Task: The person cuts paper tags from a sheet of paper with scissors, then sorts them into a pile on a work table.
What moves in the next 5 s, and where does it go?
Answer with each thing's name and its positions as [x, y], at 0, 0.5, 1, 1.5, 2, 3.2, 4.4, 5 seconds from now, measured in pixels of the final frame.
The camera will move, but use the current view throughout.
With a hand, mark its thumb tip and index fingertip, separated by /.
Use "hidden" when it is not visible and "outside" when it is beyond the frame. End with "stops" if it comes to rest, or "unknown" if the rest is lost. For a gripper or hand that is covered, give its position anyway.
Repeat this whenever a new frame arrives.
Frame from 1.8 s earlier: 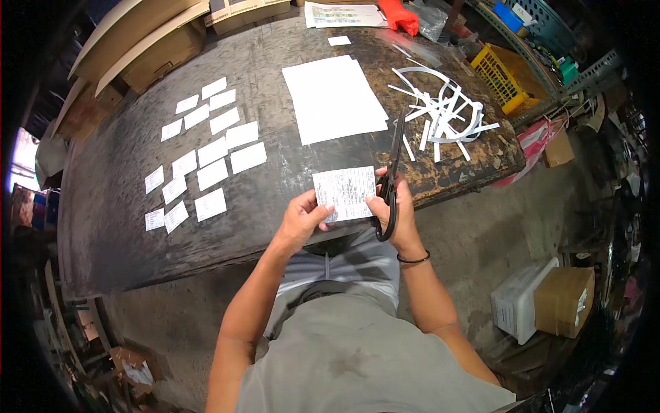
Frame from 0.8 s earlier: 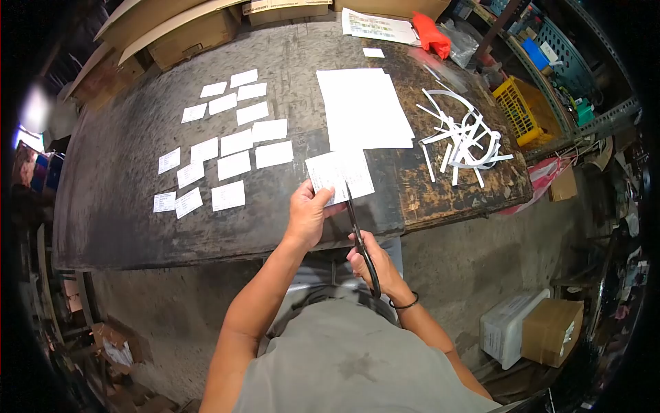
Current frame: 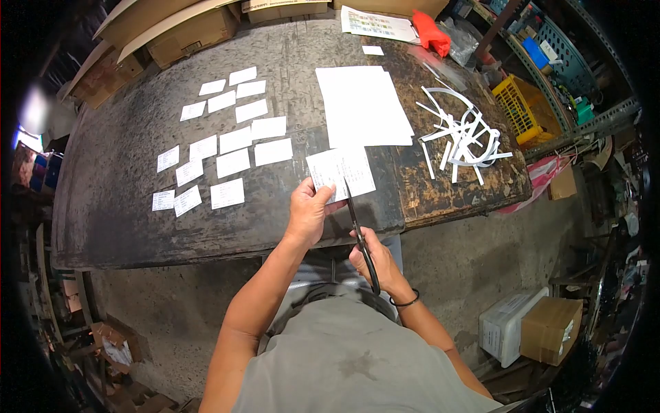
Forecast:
black scissors: [359, 237] [359, 236] [360, 236] [360, 237] [361, 234] [364, 229] [355, 231] [394, 179]
white printed paper tag: hidden hidden hidden [327, 174] [333, 187] [338, 192] [323, 194] [300, 199]
white printed paper tag: hidden hidden hidden [360, 171] [365, 181] [369, 187] [339, 175] [339, 175]
right hand: [349, 253]/[356, 235] [350, 253]/[357, 234] [348, 254]/[359, 235] [347, 255]/[360, 236] [348, 250]/[359, 232] [350, 245]/[361, 225] [348, 243]/[355, 231] [416, 198]/[415, 179]

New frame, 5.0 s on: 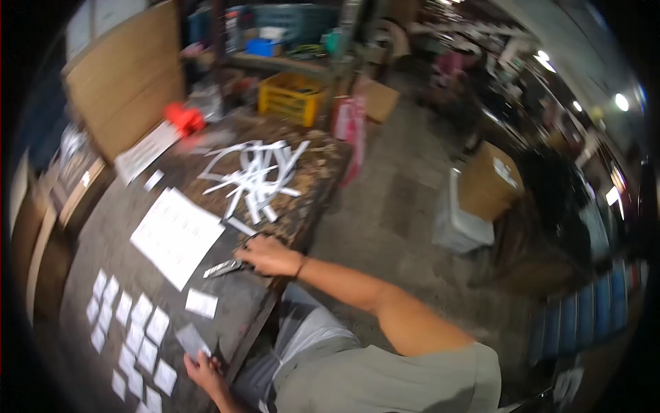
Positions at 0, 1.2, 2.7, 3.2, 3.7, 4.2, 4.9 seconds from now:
black scissors: [233, 265] [254, 256] stops
white printed paper tag: [193, 342] [241, 347] outside outside outside outside [152, 397]
white printed paper tag: [201, 304] [201, 304] [206, 305] [215, 315] [218, 314] stops
left hand: [199, 350]/[194, 348] [232, 357]/[236, 363] outside outside outside outside [154, 407]/[158, 408]
right hand: [255, 264]/[241, 253] [254, 337]/[247, 330] [199, 298]/[206, 293] [213, 308]/[217, 305] stops

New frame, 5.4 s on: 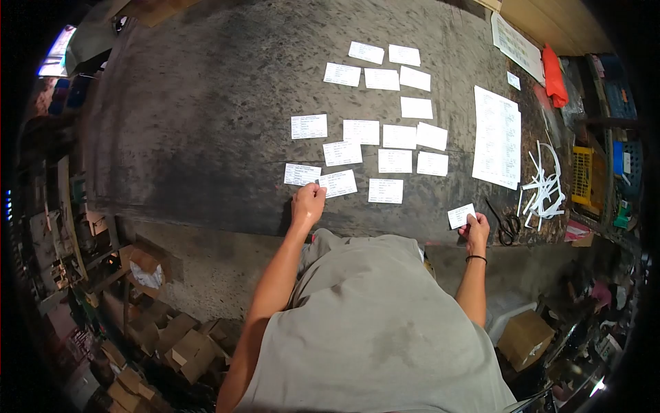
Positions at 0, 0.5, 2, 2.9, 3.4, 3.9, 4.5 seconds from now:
white printed paper tag: [462, 216] [462, 202] [298, 172] [304, 169] stops
left hand: [324, 187]/[319, 190] [318, 187]/[312, 189] [288, 178]/[282, 186] [288, 155]/[279, 148] [359, 62]/[368, 54] [384, 58]/[394, 53] [413, 97]/[421, 84]
right hand: [469, 213]/[469, 213] [472, 203]/[472, 198] [458, 205]/[459, 210] [465, 212]/[469, 218] [460, 207]/[470, 207] stops

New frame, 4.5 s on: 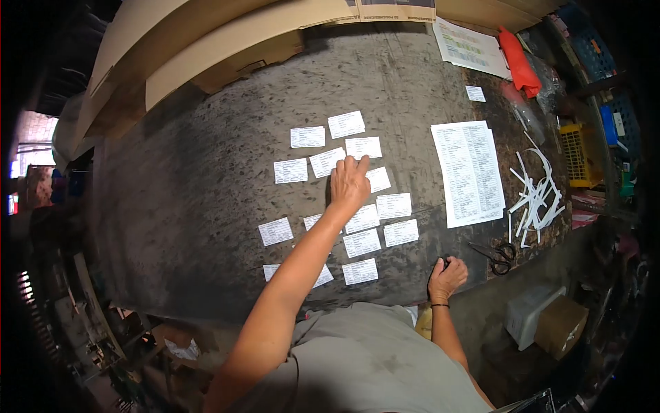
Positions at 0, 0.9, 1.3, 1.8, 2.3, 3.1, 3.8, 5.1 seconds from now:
left hand: [361, 176]/[366, 158] [358, 201]/[360, 185] [380, 215]/[389, 203] [399, 263]/[406, 248] [367, 282]/[369, 269] [354, 239]/[353, 221] [306, 254]/[312, 246] [251, 245]/[244, 232]

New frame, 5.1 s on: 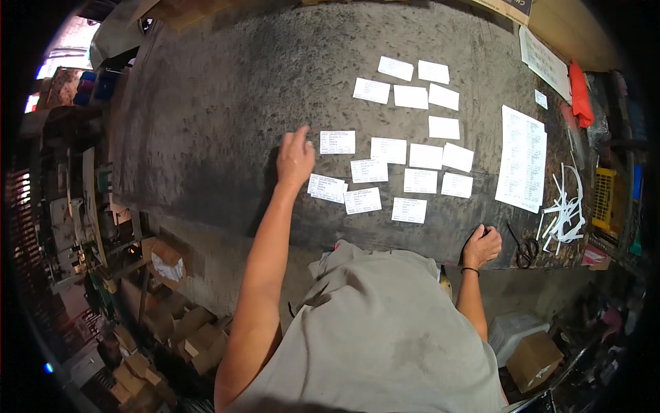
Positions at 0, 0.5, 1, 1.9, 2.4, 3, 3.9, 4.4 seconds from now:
left hand: [311, 145]/[307, 130] [312, 187]/[284, 164] [321, 196]/[292, 167] [302, 186]/[281, 168] [297, 185]/[281, 168] unknown

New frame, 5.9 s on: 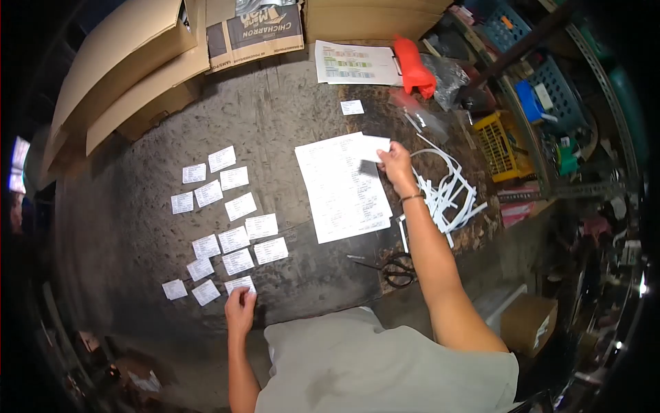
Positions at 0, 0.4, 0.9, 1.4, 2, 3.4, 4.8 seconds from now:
white printed paper tag: [374, 149] [382, 131] stops
left hand: [253, 295]/[247, 290] [277, 346]/[271, 345] [217, 324]/[200, 319] [207, 315]/[188, 298] [245, 311]/[233, 290] [254, 248]/[245, 230] [234, 179]/[225, 165]
right hand: [376, 152]/[378, 149] [387, 132]/[392, 129] [373, 185]/[384, 166] [320, 300]/[331, 286] [317, 285]/[327, 271] [333, 276]/[342, 266] [331, 253]/[339, 244]

